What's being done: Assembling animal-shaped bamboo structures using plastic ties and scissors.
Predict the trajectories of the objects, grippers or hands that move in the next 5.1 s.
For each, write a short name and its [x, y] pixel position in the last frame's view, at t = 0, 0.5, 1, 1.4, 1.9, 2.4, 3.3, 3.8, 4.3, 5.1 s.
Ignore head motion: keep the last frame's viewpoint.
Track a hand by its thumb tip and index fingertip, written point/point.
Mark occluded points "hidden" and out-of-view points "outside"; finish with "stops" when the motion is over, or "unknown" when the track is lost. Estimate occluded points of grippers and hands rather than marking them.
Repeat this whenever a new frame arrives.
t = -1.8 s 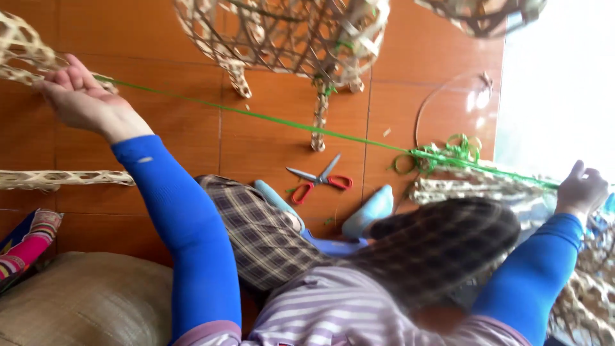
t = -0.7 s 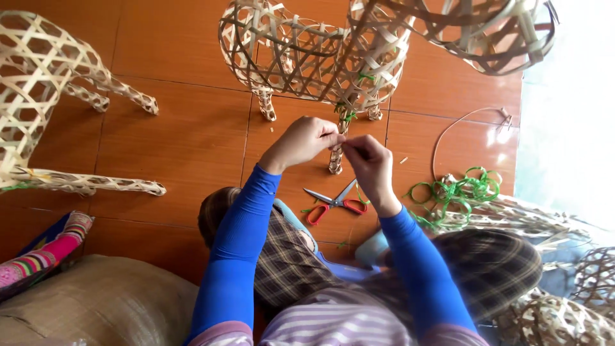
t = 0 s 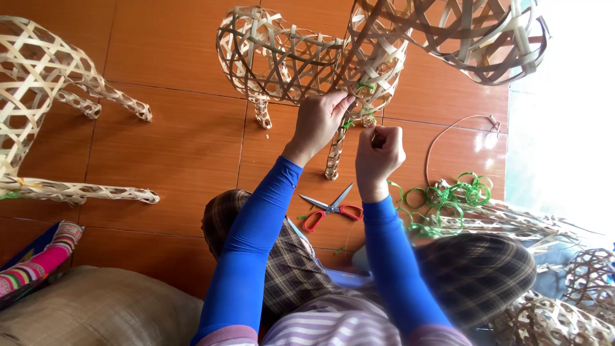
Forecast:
green plastic tie strip: [394, 187] [388, 183] [403, 181] [391, 181] [395, 187] [379, 157] [365, 128] [357, 134] [364, 161] [396, 189]
woven bamboo animal with green ties: [322, 65] [324, 70] [324, 68] [326, 69] [327, 71] [327, 68] [326, 78] [321, 85] [326, 84] [326, 90]
left hand: [353, 97]/[348, 99] [353, 101]/[354, 104] [347, 99]/[351, 96] [348, 100]/[352, 96] [349, 101]/[352, 102] [345, 101]/[345, 99] [361, 122]/[361, 118] [359, 125]/[357, 121] [339, 123]/[338, 121] [362, 126]/[363, 120]
right hand: [371, 123]/[375, 135] [357, 123]/[361, 130] [377, 121]/[381, 134] [363, 123]/[366, 134] [370, 113]/[377, 104] [365, 108]/[360, 106] [377, 118]/[378, 105] [362, 127]/[366, 120] [373, 117]/[377, 119] [363, 129]/[372, 126]

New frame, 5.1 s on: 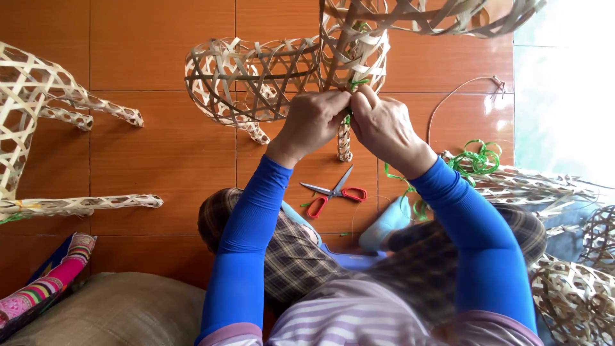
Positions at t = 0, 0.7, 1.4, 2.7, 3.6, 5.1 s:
red-handled scissors: [333, 193] [333, 193] [333, 193] [333, 193] [348, 179] [375, 138]
green plastic tie strip: [389, 171] [355, 117] [404, 152] [360, 161] [352, 160] [358, 157]
woven bamboo animal with green ties: [300, 75] [299, 72] [299, 76] [285, 84] [280, 69] [294, 70]
left hand: [348, 108]/[347, 102] [347, 111]/[350, 104] [342, 105]/[341, 89] [340, 100]/[332, 102] [321, 104]/[320, 101] [326, 113]/[323, 115]
right hand: [350, 111]/[358, 107] [370, 109]/[365, 104] [350, 114]/[347, 99] [321, 171]/[315, 162] [349, 196]/[347, 173] [386, 155]/[365, 153]

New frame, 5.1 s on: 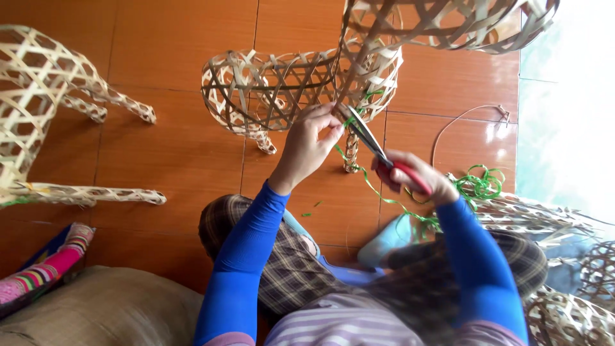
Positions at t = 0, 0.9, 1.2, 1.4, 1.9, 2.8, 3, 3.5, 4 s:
red-handled scissors: [382, 157] [374, 199] [361, 201] [356, 195] stops
green plastic tie strip: [363, 173] [414, 209] stops
woven bamboo animal with green ties: [312, 85] [304, 77] [309, 89] [338, 96] [353, 84] [339, 89] [324, 80] [263, 39] [106, 130]
left hand: [340, 129]/[337, 130] [361, 139]/[344, 114] [350, 148]/[347, 144] [337, 163]/[342, 159] [310, 113]/[306, 94] [309, 133]/[291, 131] [326, 131]/[318, 117] [242, 92]/[259, 88] [59, 141]/[82, 136]
right hand: [397, 173]/[374, 170] [361, 197]/[359, 207] [353, 190]/[358, 187] [366, 150]/[381, 129] [363, 140]/[368, 136] [345, 211]/[344, 198] [333, 217]/[330, 202] [337, 220]/[328, 209] [341, 217]/[334, 205]

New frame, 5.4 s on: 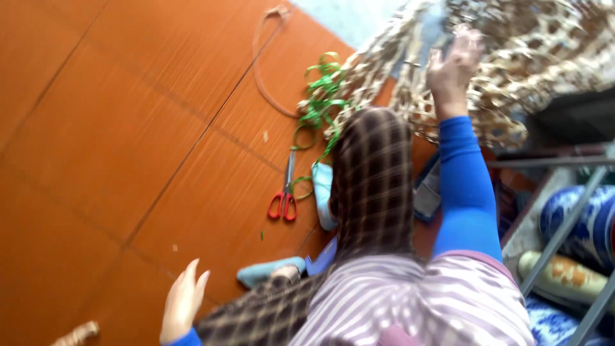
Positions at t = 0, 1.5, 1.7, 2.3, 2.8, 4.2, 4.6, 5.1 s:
red-handled scissors: [286, 190] [286, 190] [286, 190] [286, 190] [286, 190] [199, 164] [149, 182] [147, 186]
woven bamboo animal frame: hidden [193, 116] [126, 172] [106, 198] [132, 173] [122, 192] [115, 194] [117, 199]
woven bamboo animal frame: hidden [89, 146] outside outside [15, 224] outside stops
left hand: [206, 271]/[194, 258] [111, 262]/[68, 247] [64, 274]/[5, 274] [130, 254]/[111, 239] [120, 253]/[93, 242] [147, 270]/[142, 275] [155, 260]/[135, 252] [157, 259]/[149, 251]
right hand: [432, 55]/[456, 32] [227, 90]/[222, 65] [168, 156]/[159, 145] [156, 193]/[149, 179] [165, 222]/[146, 208] [197, 176]/[199, 174] [149, 177]/[166, 191] [153, 176]/[161, 190]

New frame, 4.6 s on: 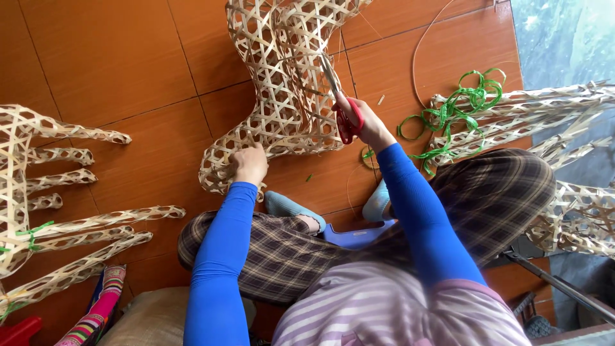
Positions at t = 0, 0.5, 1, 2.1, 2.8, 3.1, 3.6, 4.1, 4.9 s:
red-handled scissors: [339, 98] [329, 99] [331, 99] [334, 92] [392, 131] [383, 124] stops
woven bamboo animal frame: [271, 86] [270, 91] [271, 92] [270, 96] [279, 95] [295, 85] [223, 12] [248, 21] [233, 27]
woven bamboo animal frame: [309, 72] [309, 72] [309, 72] [309, 72] [309, 72] [370, 72] [466, 40] [494, 5] [494, 5]
left hand: [262, 158]/[252, 141] [265, 159]/[262, 148] [264, 156]/[262, 146] [265, 156]/[268, 159] [264, 140]/[250, 131] [278, 148]/[269, 130] [258, 101]/[245, 85] [283, 108]/[262, 91] [278, 101]/[214, 53]
right hand: [338, 93]/[333, 114] [337, 94]/[326, 109] [340, 92]/[327, 108] [328, 95]/[333, 103] [364, 152]/[367, 157] [322, 146]/[314, 147] [398, 102]/[393, 102] [317, 172]/[307, 128] [289, 125]/[264, 76]

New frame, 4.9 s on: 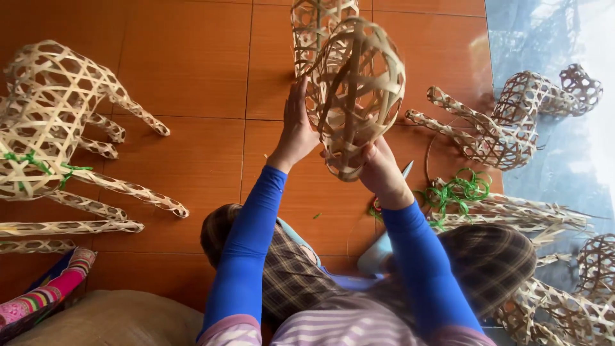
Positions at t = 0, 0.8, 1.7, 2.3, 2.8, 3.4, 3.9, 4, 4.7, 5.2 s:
woven bamboo animal frame: [336, 67] [353, 64] [354, 69] [359, 74] [355, 86] [343, 108] [283, 95] [294, 95] [357, 99] [347, 108]
left hand: [333, 134]/[304, 80] [321, 111]/[304, 65] [351, 126]/[331, 84] [337, 133]/[313, 87] [327, 135]/[318, 94] [330, 125]/[315, 105] [333, 129]/[323, 116] [329, 121]/[323, 107] [314, 140]/[309, 131] [319, 140]/[309, 118]
right hand: [371, 146]/[348, 108] [366, 102]/[348, 79] [367, 139]/[355, 123] [363, 162]/[370, 120] [407, 125]/[417, 70] [368, 118]/[333, 51] unknown

